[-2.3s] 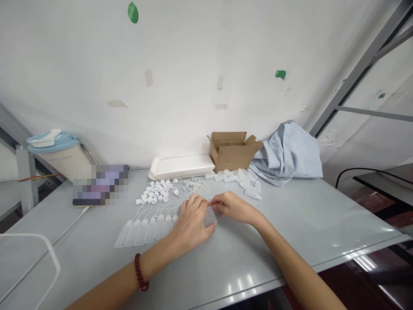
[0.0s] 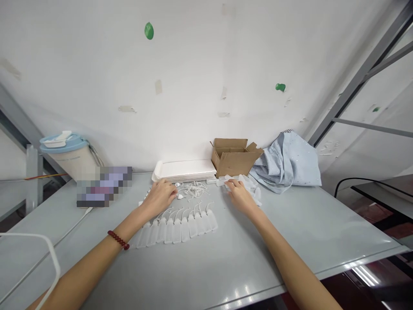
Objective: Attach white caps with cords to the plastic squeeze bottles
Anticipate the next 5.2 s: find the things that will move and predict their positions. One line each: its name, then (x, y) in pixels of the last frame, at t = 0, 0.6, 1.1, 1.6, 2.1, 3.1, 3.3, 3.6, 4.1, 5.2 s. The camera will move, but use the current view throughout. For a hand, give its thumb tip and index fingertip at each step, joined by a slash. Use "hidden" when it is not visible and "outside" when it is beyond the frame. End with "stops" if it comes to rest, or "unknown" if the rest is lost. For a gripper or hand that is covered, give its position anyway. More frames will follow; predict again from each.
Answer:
translucent squeeze bottle: hidden hidden hidden (227, 191) (228, 194) (208, 205) (202, 213) (199, 218) (200, 215) (201, 212)
white cap with cord: hidden hidden (161, 198) (166, 202) (166, 203) (182, 208) (190, 210) (193, 212) (196, 209) (198, 203)
left hand: (175, 193)/(177, 197) (176, 193)/(178, 199) (171, 194)/(172, 197) (176, 200)/(177, 200) (174, 200)/(178, 201) (186, 207)/(186, 212) (188, 208)/(190, 211) (190, 210)/(193, 214) (190, 213)/(198, 212) (191, 214)/(198, 204)
right hand: (233, 192)/(225, 184) (236, 193)/(225, 185) (234, 191)/(225, 187) (230, 191)/(224, 193) (228, 195)/(228, 191) (209, 208)/(207, 208) (203, 216)/(202, 215) (201, 224)/(197, 221) (201, 217)/(199, 216) (201, 210)/(197, 202)

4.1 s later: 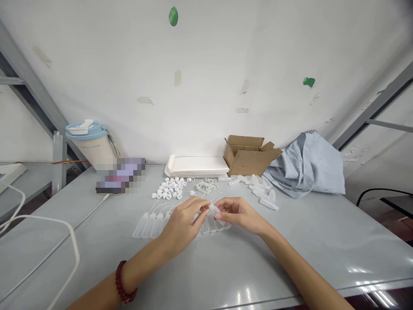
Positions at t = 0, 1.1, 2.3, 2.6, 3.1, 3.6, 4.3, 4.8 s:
translucent squeeze bottle: (216, 213) (216, 209) (216, 214) (218, 217) (226, 214) (231, 218) stops
white cap with cord: (211, 206) (213, 200) (215, 202) (217, 204) (224, 203) hidden hidden hidden
left hand: (206, 209)/(214, 209) (206, 211)/(214, 201) (215, 222)/(219, 206) (218, 226)/(222, 207) (231, 222)/(232, 206) (236, 224)/(234, 213) (234, 227)/(234, 216) (236, 228)/(236, 215)
right hand: (217, 215)/(213, 214) (217, 208)/(212, 199) (220, 208)/(215, 205) (221, 205)/(214, 206) (229, 202)/(226, 208) (237, 208)/(234, 214) (238, 212)/(236, 219) (237, 212)/(236, 219)

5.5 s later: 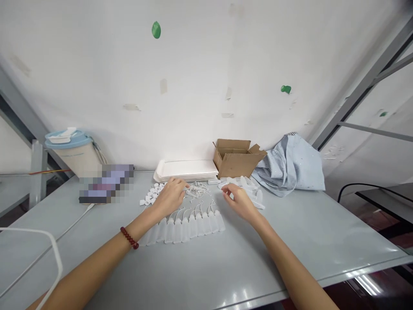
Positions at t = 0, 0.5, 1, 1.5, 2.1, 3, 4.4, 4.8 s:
translucent squeeze bottle: hidden hidden hidden (229, 188) (203, 204) (199, 218) (204, 208) (210, 205)
white cap with cord: hidden hidden (180, 199) (187, 210) (190, 205) (195, 210) (201, 200) (207, 195)
left hand: (184, 190)/(190, 190) (186, 192)/(191, 195) (180, 201)/(182, 202) (188, 211)/(191, 214) (188, 205)/(190, 205) (191, 209)/(196, 211) (197, 216)/(200, 205) (208, 213)/(211, 196)
right hand: (225, 193)/(221, 193) (230, 193)/(219, 184) (226, 191)/(219, 188) (230, 190)/(228, 192) (207, 204)/(209, 202) (199, 220)/(198, 207) (206, 206)/(201, 200) (212, 200)/(207, 196)

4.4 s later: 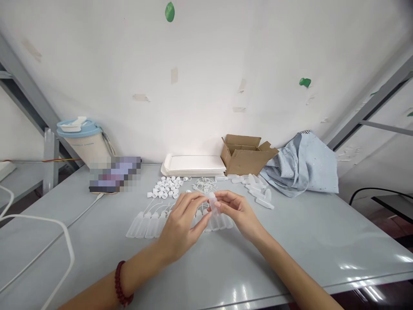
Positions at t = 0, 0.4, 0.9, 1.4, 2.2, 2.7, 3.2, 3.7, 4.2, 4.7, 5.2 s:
translucent squeeze bottle: (214, 204) (220, 202) (238, 209) (236, 218) (234, 219) (234, 219) (234, 219) (234, 219) (234, 219) (234, 219) hidden
white cap with cord: (210, 195) (217, 191) (234, 198) hidden hidden (230, 209) (230, 209) (230, 209) (230, 209) hidden hidden
translucent squeeze bottle: hidden hidden hidden hidden hidden hidden hidden hidden hidden (210, 191) (204, 200)
white cap with cord: hidden hidden hidden hidden hidden hidden hidden (196, 179) (182, 193) (192, 196) (193, 201)
left hand: (207, 212)/(210, 201) (217, 210)/(221, 193) (240, 219)/(241, 204) (237, 223)/(237, 216) (234, 225)/(236, 215) (216, 193)/(218, 192) (199, 190)/(201, 192) (199, 178)/(200, 182) (186, 194)/(184, 197) (192, 199)/(193, 208) (191, 202)/(190, 217)
right hand: (216, 202)/(211, 196) (223, 197)/(217, 192) (239, 199)/(235, 207) (239, 210)/(238, 218) (238, 213)/(233, 216) (236, 211)/(236, 216) (234, 188)/(230, 185) (226, 180)/(216, 175) (228, 185)/(217, 182) (213, 193)/(214, 188) (207, 203)/(208, 198)

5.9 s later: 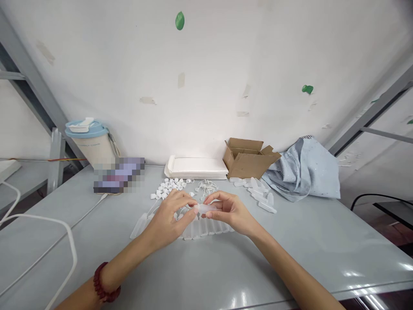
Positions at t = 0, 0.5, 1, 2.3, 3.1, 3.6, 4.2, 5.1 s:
translucent squeeze bottle: (206, 208) (205, 211) (214, 197) (246, 221) (246, 222) (247, 221) (230, 224) (230, 224)
white cap with cord: (197, 208) (198, 206) (209, 191) hidden hidden hidden (240, 212) hidden
translucent squeeze bottle: hidden hidden hidden hidden (268, 206) (270, 205) (244, 183) (206, 206)
left hand: (197, 208)/(200, 213) (198, 207)/(200, 207) (206, 213)/(208, 196) (248, 230)/(247, 214) (245, 229)/(246, 215) (245, 221)/(243, 206) (196, 191)/(198, 195) (198, 203)/(197, 203)
right hand: (208, 214)/(207, 206) (205, 216)/(196, 203) (209, 203)/(215, 194) (250, 186)/(248, 189) (264, 204)/(268, 204) (268, 208)/(269, 207) (249, 186)/(248, 184) (209, 211)/(214, 206)

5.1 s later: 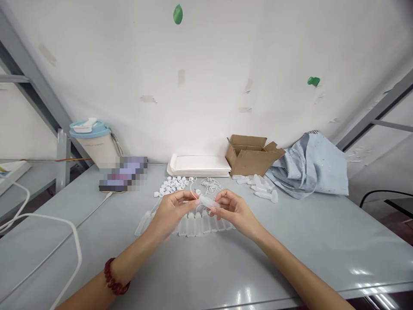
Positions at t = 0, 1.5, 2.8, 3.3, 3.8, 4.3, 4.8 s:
translucent squeeze bottle: (209, 203) (209, 207) (174, 269) (141, 273) (138, 267) (137, 268) (135, 273)
white cap with cord: (198, 199) (204, 198) (176, 246) (146, 252) (144, 248) (144, 248) hidden
left hand: (200, 200)/(199, 201) (198, 206)/(201, 197) (167, 278)/(178, 248) (134, 282)/(145, 253) (128, 278)/(145, 246) (126, 280)/(143, 248) (179, 212)/(186, 203)
right hand: (212, 208)/(217, 203) (209, 212)/(205, 201) (223, 195)/(220, 202) (221, 195)/(220, 203) (221, 195)/(220, 203) (223, 193)/(221, 201) (231, 186)/(228, 192)

